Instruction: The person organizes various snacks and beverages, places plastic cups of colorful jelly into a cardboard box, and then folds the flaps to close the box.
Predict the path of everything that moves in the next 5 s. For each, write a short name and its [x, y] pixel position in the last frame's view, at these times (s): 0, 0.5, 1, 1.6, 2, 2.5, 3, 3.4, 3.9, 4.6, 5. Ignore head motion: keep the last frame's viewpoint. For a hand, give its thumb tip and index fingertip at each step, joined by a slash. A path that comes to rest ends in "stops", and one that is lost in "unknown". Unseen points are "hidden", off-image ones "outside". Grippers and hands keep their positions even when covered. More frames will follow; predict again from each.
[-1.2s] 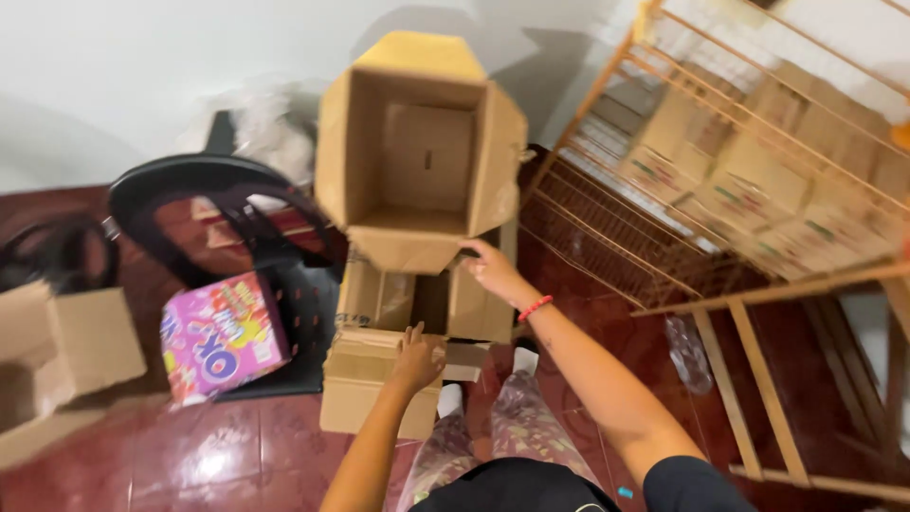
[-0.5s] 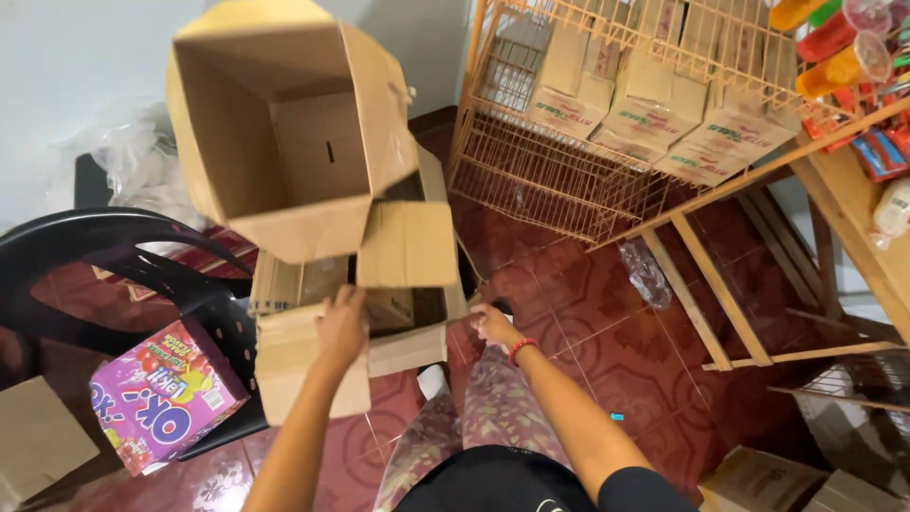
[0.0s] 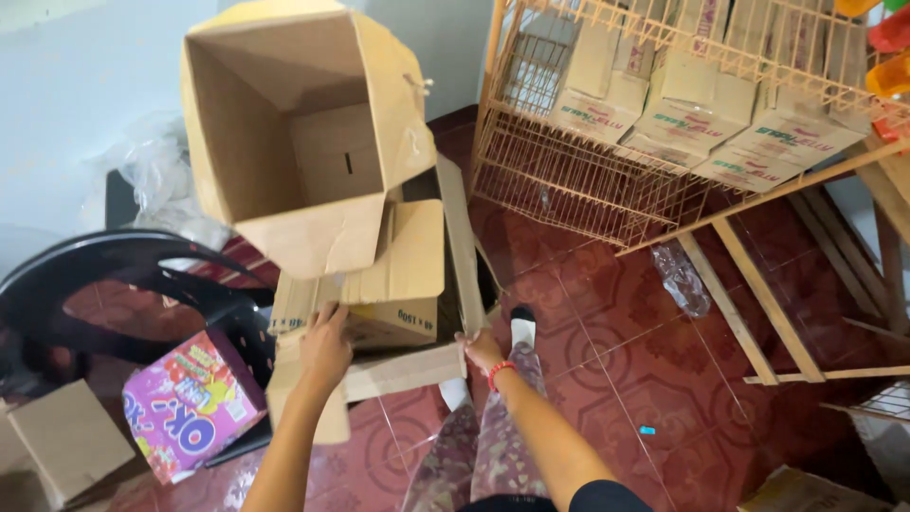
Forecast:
empty open cardboard box with tapered flaps: [303, 138] [303, 138] [322, 190] [437, 276] [671, 388] [708, 474] [495, 353] [328, 246] [300, 244] [356, 216] [361, 215]
printed cardboard box with rounded flaps: [358, 302] [361, 311] [407, 335] [482, 410] [557, 466] [571, 511] [503, 439] [406, 370] [415, 352] [426, 350] [427, 354]
large grayish cardboard box: [415, 324] [417, 326] [448, 319] [541, 393] [619, 497] outside [486, 452] [395, 370] [428, 292] [322, 370] [322, 370]
left hand: [343, 338]/[346, 307] [360, 364]/[362, 336] [368, 275]/[342, 234] [483, 382]/[473, 365] [636, 500]/[647, 483] outside [520, 464]/[524, 446] [382, 354]/[382, 333] [358, 342]/[371, 298] [356, 316]/[363, 297] [356, 304]/[364, 296]
right hand: [456, 334]/[469, 349] [448, 338]/[466, 317] [489, 356]/[495, 340] [562, 478]/[567, 463] outside outside [594, 494]/[586, 496] [489, 396]/[487, 408] [481, 364]/[478, 347] [523, 348]/[543, 337] [475, 365]/[486, 339]

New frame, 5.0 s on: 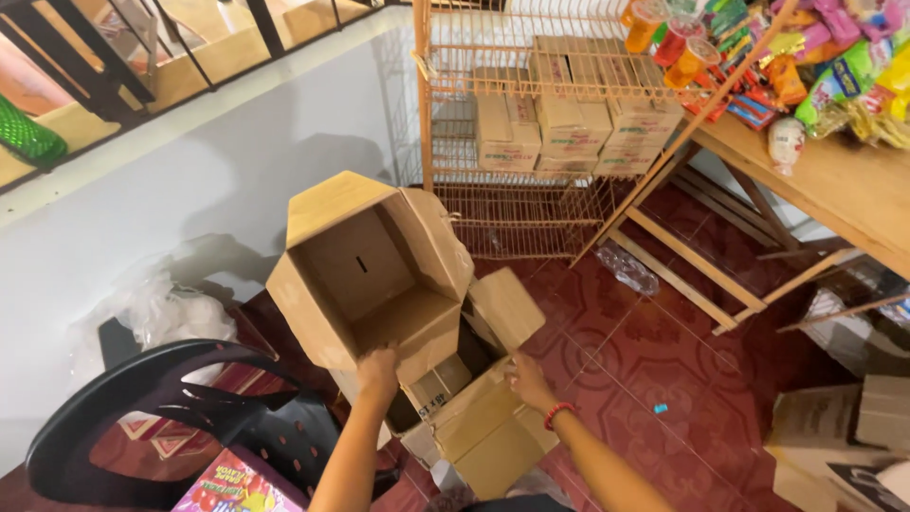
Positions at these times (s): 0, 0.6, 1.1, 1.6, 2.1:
empty open cardboard box with tapered flaps: [370, 274] [355, 255] [338, 248] [448, 331] [506, 316]
printed cardboard box with rounded flaps: [466, 381] [443, 365] [474, 358] [652, 344] [727, 345]
left hand: [388, 360]/[392, 350] [359, 338]/[369, 316] [370, 331]/[367, 314] [450, 371]/[451, 365] [712, 382]/[729, 365]
right hand: [511, 374]/[511, 346] [504, 383]/[504, 365] [557, 372]/[542, 363] [722, 393]/[727, 406] [794, 415]/[793, 423]

